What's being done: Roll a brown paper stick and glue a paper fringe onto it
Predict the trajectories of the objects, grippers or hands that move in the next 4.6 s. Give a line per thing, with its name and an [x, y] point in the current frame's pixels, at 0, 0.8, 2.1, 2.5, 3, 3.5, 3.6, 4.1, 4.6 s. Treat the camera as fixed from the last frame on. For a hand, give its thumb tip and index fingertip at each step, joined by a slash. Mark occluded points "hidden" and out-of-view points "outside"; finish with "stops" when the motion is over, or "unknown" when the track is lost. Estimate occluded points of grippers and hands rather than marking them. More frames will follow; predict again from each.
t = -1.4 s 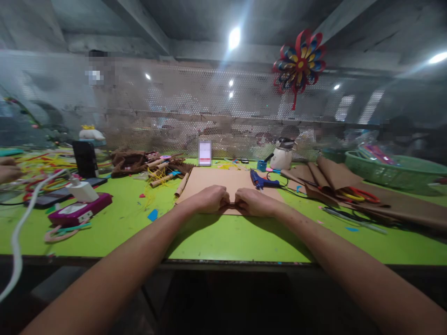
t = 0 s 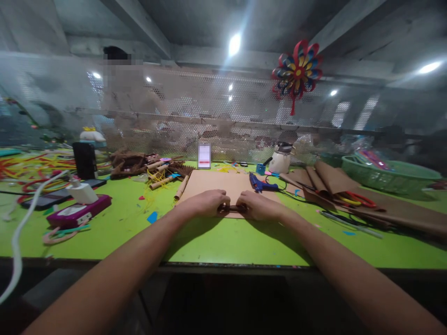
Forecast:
pleated brown paper strip: [233, 207] [229, 201] [233, 198] [235, 197] [236, 191] [234, 193] [235, 193] [238, 190] [240, 187]
left hand: [226, 212]/[226, 212] [230, 193]/[222, 207] [237, 199]/[232, 206] [237, 199]/[232, 205] [238, 196]/[228, 199] [235, 193]/[233, 201] [235, 193]/[232, 200] [238, 189]/[237, 198] [235, 188]/[237, 198]
right hand: [245, 212]/[240, 211] [236, 204]/[236, 204] [238, 193]/[241, 198] [241, 193]/[242, 199] [244, 184]/[249, 189] [243, 186]/[244, 190] [243, 187]/[243, 190] [248, 178]/[245, 182] [248, 178]/[244, 174]

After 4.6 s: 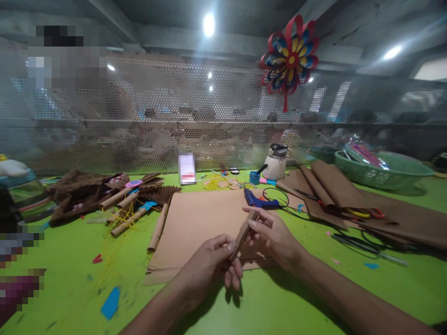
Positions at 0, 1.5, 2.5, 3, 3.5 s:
pleated brown paper strip: [242, 236] [223, 229] [220, 236] [222, 243] [223, 245]
large creased brown paper sheet: [344, 193] [344, 193] [344, 193] [334, 180] hidden
left hand: [236, 242]/[240, 254] [227, 230]/[223, 222] [224, 234]/[219, 229] [228, 241]/[224, 235] [229, 239]/[224, 237]
right hand: [251, 223]/[244, 210] [246, 226]/[242, 224] [378, 220]/[384, 230] [315, 194]/[311, 183] unknown

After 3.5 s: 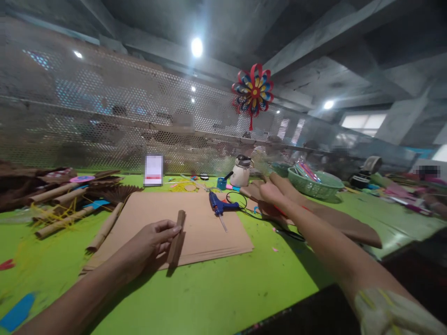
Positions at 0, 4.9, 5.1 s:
left hand: [183, 232]/[179, 232] [179, 229]/[173, 225] [178, 228]/[172, 224]

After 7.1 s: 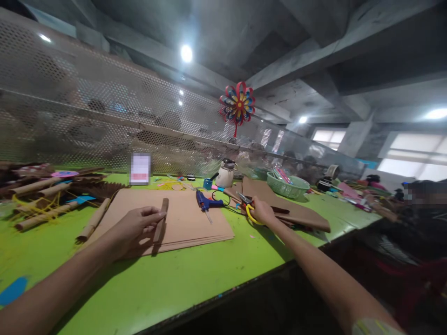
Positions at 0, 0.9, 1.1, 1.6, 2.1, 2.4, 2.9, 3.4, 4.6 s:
pleated brown paper strip: [161, 221] [157, 223] [160, 225] [147, 197] [128, 185] [133, 189] [137, 188] [139, 190] [140, 191]
scissors with yellow and red handles: [247, 209] [260, 200] [264, 202] [242, 206] [182, 224] [182, 229] stops
left hand: [170, 216]/[163, 217] [169, 216]/[161, 220] [169, 218]/[162, 223] [148, 194]/[149, 191] [124, 184]/[119, 180] [131, 186]/[127, 181] [133, 186]/[132, 180] [135, 187]/[136, 179] [136, 187]/[137, 178]
right hand: [252, 210]/[254, 204] [262, 199]/[261, 195] [263, 201]/[262, 196] [230, 206]/[228, 192] [171, 240]/[175, 219] [175, 245]/[176, 224] [174, 242]/[178, 222] stops

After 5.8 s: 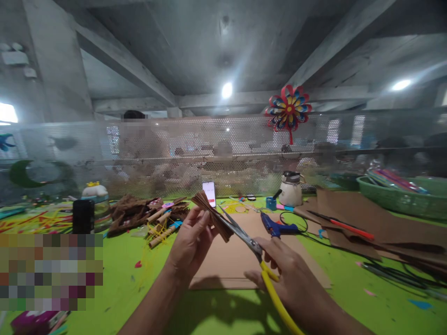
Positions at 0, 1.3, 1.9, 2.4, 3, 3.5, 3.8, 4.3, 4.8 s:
pleated brown paper strip: [213, 217] [216, 218] [221, 222] [222, 224] [222, 224] [227, 228] [228, 229] [229, 231] [233, 233]
left hand: [210, 214]/[207, 204] [211, 215]/[210, 207] [217, 219]/[214, 206] [221, 220]/[218, 209] [220, 220]/[215, 206] [224, 223]/[215, 206] [225, 224]/[216, 207] [228, 226]/[221, 209] [229, 226]/[224, 211]
right hand: [251, 273]/[252, 249] [253, 274]/[253, 253] [252, 274]/[252, 257] [252, 274]/[251, 257] [251, 273]/[248, 256] [251, 272]/[248, 254] [249, 273]/[247, 261] stops

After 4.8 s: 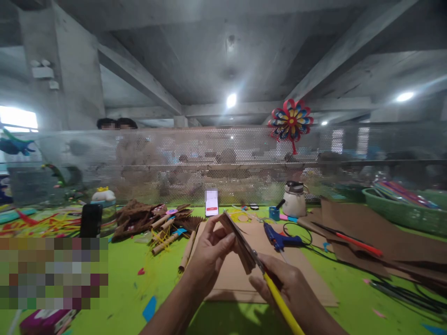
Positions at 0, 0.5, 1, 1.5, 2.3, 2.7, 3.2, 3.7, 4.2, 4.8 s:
pleated brown paper strip: [237, 242] [237, 242] [234, 242] [230, 241] [228, 251] [242, 266] [253, 268] [256, 263] [256, 268] [258, 261]
scissors with yellow and red handles: [262, 266] [262, 266] [267, 256] [275, 241] [303, 250] [325, 258] stops
left hand: [234, 236]/[228, 220] [233, 235]/[228, 220] [232, 235]/[228, 219] [229, 234]/[232, 226] [235, 248]/[238, 247] [244, 269]/[246, 268] [252, 267]/[253, 273] [259, 277]/[269, 265] [259, 274]/[261, 281] [251, 265]/[250, 278]
right hand: [254, 277]/[251, 270] [254, 277]/[255, 276] [260, 267]/[260, 257] [275, 247]/[272, 233] unknown

